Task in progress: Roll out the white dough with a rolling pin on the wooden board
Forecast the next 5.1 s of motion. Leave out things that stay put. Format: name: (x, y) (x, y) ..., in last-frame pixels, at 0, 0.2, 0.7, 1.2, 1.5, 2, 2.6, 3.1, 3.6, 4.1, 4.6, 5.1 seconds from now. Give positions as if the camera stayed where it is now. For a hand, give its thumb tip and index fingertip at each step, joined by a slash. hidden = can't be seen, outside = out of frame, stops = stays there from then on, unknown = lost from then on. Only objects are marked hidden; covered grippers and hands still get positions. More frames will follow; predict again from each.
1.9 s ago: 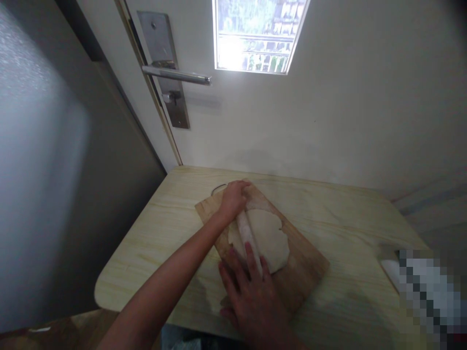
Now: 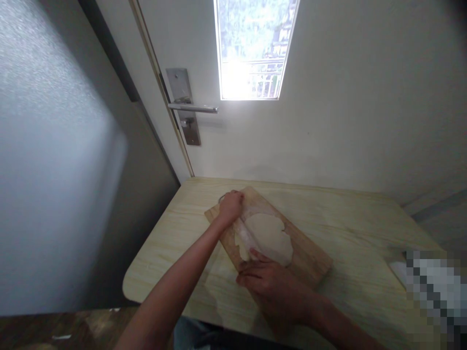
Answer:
wooden rolling pin: (248, 240) (248, 241) (247, 242) (244, 243) (241, 244) (232, 248) (241, 258) (307, 249) (297, 254) (297, 254) (297, 253) (308, 254)
flat white dough: (264, 240) (264, 240) (264, 240) (264, 240) (264, 240) (264, 240) (264, 240) (269, 246) (266, 246) (268, 248) (270, 248) (267, 233)
left hand: (237, 201)/(243, 198) (239, 198)/(241, 195) (242, 199)/(245, 192) (238, 202)/(244, 191) (236, 203)/(241, 194) (225, 205)/(232, 202) (228, 214)/(230, 206) (249, 244)/(244, 232) (245, 235)/(240, 225) (256, 238)/(243, 220) (253, 229)/(247, 214) (288, 256)/(305, 237)
right hand: (250, 288)/(235, 285) (244, 297)/(231, 291) (224, 315)/(213, 286) (214, 324)/(209, 286) (209, 327)/(204, 289) (198, 318)/(191, 303) (249, 274)/(249, 238) (312, 257)/(312, 240) (304, 266)/(307, 242) (301, 265)/(305, 243) (301, 265)/(304, 241) (314, 260)/(314, 241)

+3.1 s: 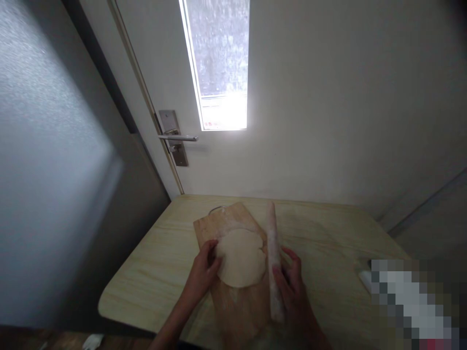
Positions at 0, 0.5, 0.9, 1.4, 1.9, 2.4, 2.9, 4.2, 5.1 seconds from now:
wooden rolling pin: (274, 260) (264, 265) (264, 264) (264, 264) (272, 263) (272, 262) (270, 262) (268, 261) (240, 266)
flat white dough: (241, 258) (238, 258) (241, 260) (242, 260) (236, 244) (239, 254) (238, 253) (228, 269) (223, 267)
left hand: (221, 256)/(219, 245) (219, 247)/(217, 238) (229, 250)/(220, 234) (227, 241)/(224, 228) (255, 266)/(270, 247) (246, 275)/(249, 242) (249, 270)/(254, 242) (231, 248)/(223, 238) (243, 237)/(244, 223)
right hand: (276, 266)/(281, 251) (268, 276)/(275, 253) (266, 275)/(273, 254) (266, 275)/(273, 253) (275, 268)/(280, 252) (274, 269)/(280, 253) (272, 269)/(277, 252) (268, 270)/(272, 254) (223, 303)/(215, 312)

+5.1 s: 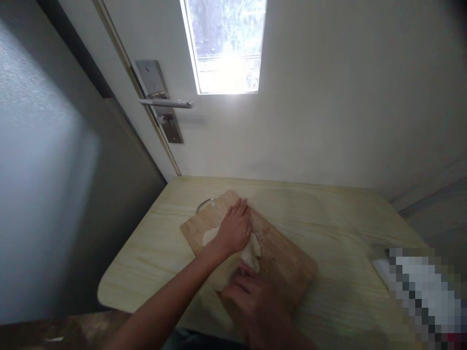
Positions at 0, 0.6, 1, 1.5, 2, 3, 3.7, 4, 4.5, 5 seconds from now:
wooden rolling pin: (247, 256) (251, 261) (259, 265) (263, 272) (271, 273) (244, 250) (243, 249) (239, 221) (235, 247) (235, 226)
flat white dough: (230, 255) (230, 255) (230, 255) (230, 255) (232, 257) (235, 247) stops
left hand: (250, 224)/(250, 209) (254, 224)/(258, 210) (268, 225)/(266, 220) (265, 226)/(259, 208) (236, 293)/(238, 251) (222, 268)/(224, 250) (223, 246)/(223, 229) (220, 207)/(219, 201) (216, 248)/(214, 234) (223, 210)/(218, 201)
right hand: (232, 298)/(223, 305) (248, 299)/(231, 304) (259, 302)/(244, 304) (266, 301)/(261, 281) (282, 299)/(280, 264) (268, 283)/(259, 259) (261, 260)/(254, 240) (250, 212)/(253, 200) (255, 258)/(255, 236) (249, 216)/(252, 208)

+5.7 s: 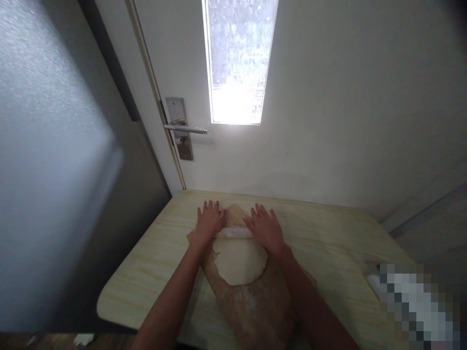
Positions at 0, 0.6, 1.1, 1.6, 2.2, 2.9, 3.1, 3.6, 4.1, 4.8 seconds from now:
wooden rolling pin: (235, 232) (238, 239) (235, 230) (241, 255) (236, 226) (237, 255) (235, 251) (230, 225) (228, 229) (229, 241)
left hand: (224, 210)/(218, 202) (227, 220)/(222, 210) (226, 212)/(221, 203) (223, 251)/(221, 236) (226, 207)/(224, 206) (221, 253)/(220, 240) (218, 250)/(216, 239) (218, 208)/(216, 212) (218, 213)/(216, 216) (216, 233)/(217, 225)
right hand: (246, 218)/(251, 210) (248, 238)/(250, 225) (249, 220)/(251, 212) (258, 270)/(253, 250) (248, 211)/(252, 202) (253, 272)/(251, 249) (249, 258)/(246, 238) (239, 213)/(241, 204) (240, 221)/(240, 219) (240, 246)/(240, 228)

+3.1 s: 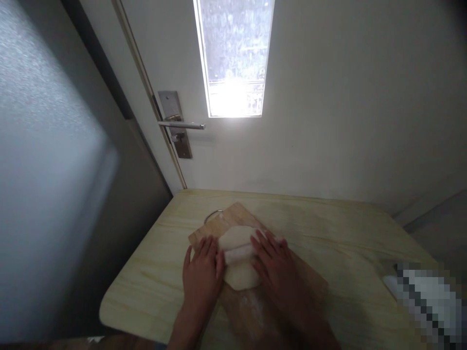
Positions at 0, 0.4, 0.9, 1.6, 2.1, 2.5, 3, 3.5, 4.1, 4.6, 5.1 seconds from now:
wooden rolling pin: (238, 254) (232, 226) (230, 230) (232, 243) (231, 225) (231, 224) (236, 241) (247, 254) (243, 249) (241, 250) (237, 250)
left hand: (219, 254)/(218, 241) (219, 208)/(217, 212) (219, 214)/(217, 216) (218, 235)/(218, 226) (219, 208)/(216, 209) (218, 209)/(216, 212) (219, 244)/(217, 232) (221, 244)/(222, 244) (236, 233)/(237, 227) (220, 258)/(237, 240) (220, 258)/(239, 243)
right hand: (253, 261)/(250, 240) (241, 213)/(243, 203) (242, 221)/(242, 219) (243, 249)/(242, 229) (241, 206)/(245, 199) (242, 208)/(245, 205) (250, 246)/(249, 234) (274, 268)/(273, 257) (270, 273)/(253, 237) (275, 276)/(249, 242) (273, 272)/(252, 275)

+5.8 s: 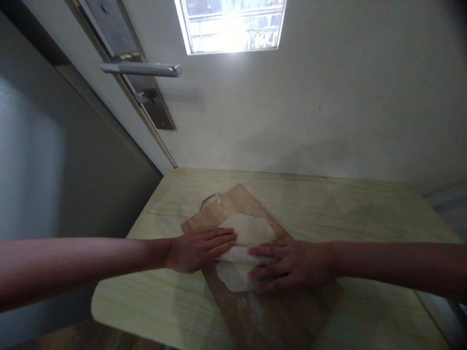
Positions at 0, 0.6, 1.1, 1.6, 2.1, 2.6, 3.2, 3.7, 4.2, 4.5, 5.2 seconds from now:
wooden rolling pin: (237, 255) (240, 257) (239, 258) (247, 257) (246, 255) (245, 245) (246, 242) (249, 266) (248, 257) (243, 240) (242, 236)
left hand: (219, 261)/(239, 248) (218, 264)/(237, 252) (219, 266)/(231, 246) (223, 261)/(215, 254) (224, 255)/(216, 251) (220, 229)/(217, 233) (221, 230)/(216, 236) (222, 269)/(217, 266) (225, 254)/(222, 231) (229, 226)/(226, 209) (224, 225)/(223, 220)
right hand: (282, 289)/(260, 302) (285, 300)/(266, 313) (276, 277)/(254, 276) (279, 259)/(279, 258) (269, 254)/(275, 248) (267, 232)/(274, 242) (270, 234)/(275, 241) (276, 273)/(276, 261) (268, 257)/(267, 241) (260, 229)/(258, 211) (261, 227)/(261, 214)

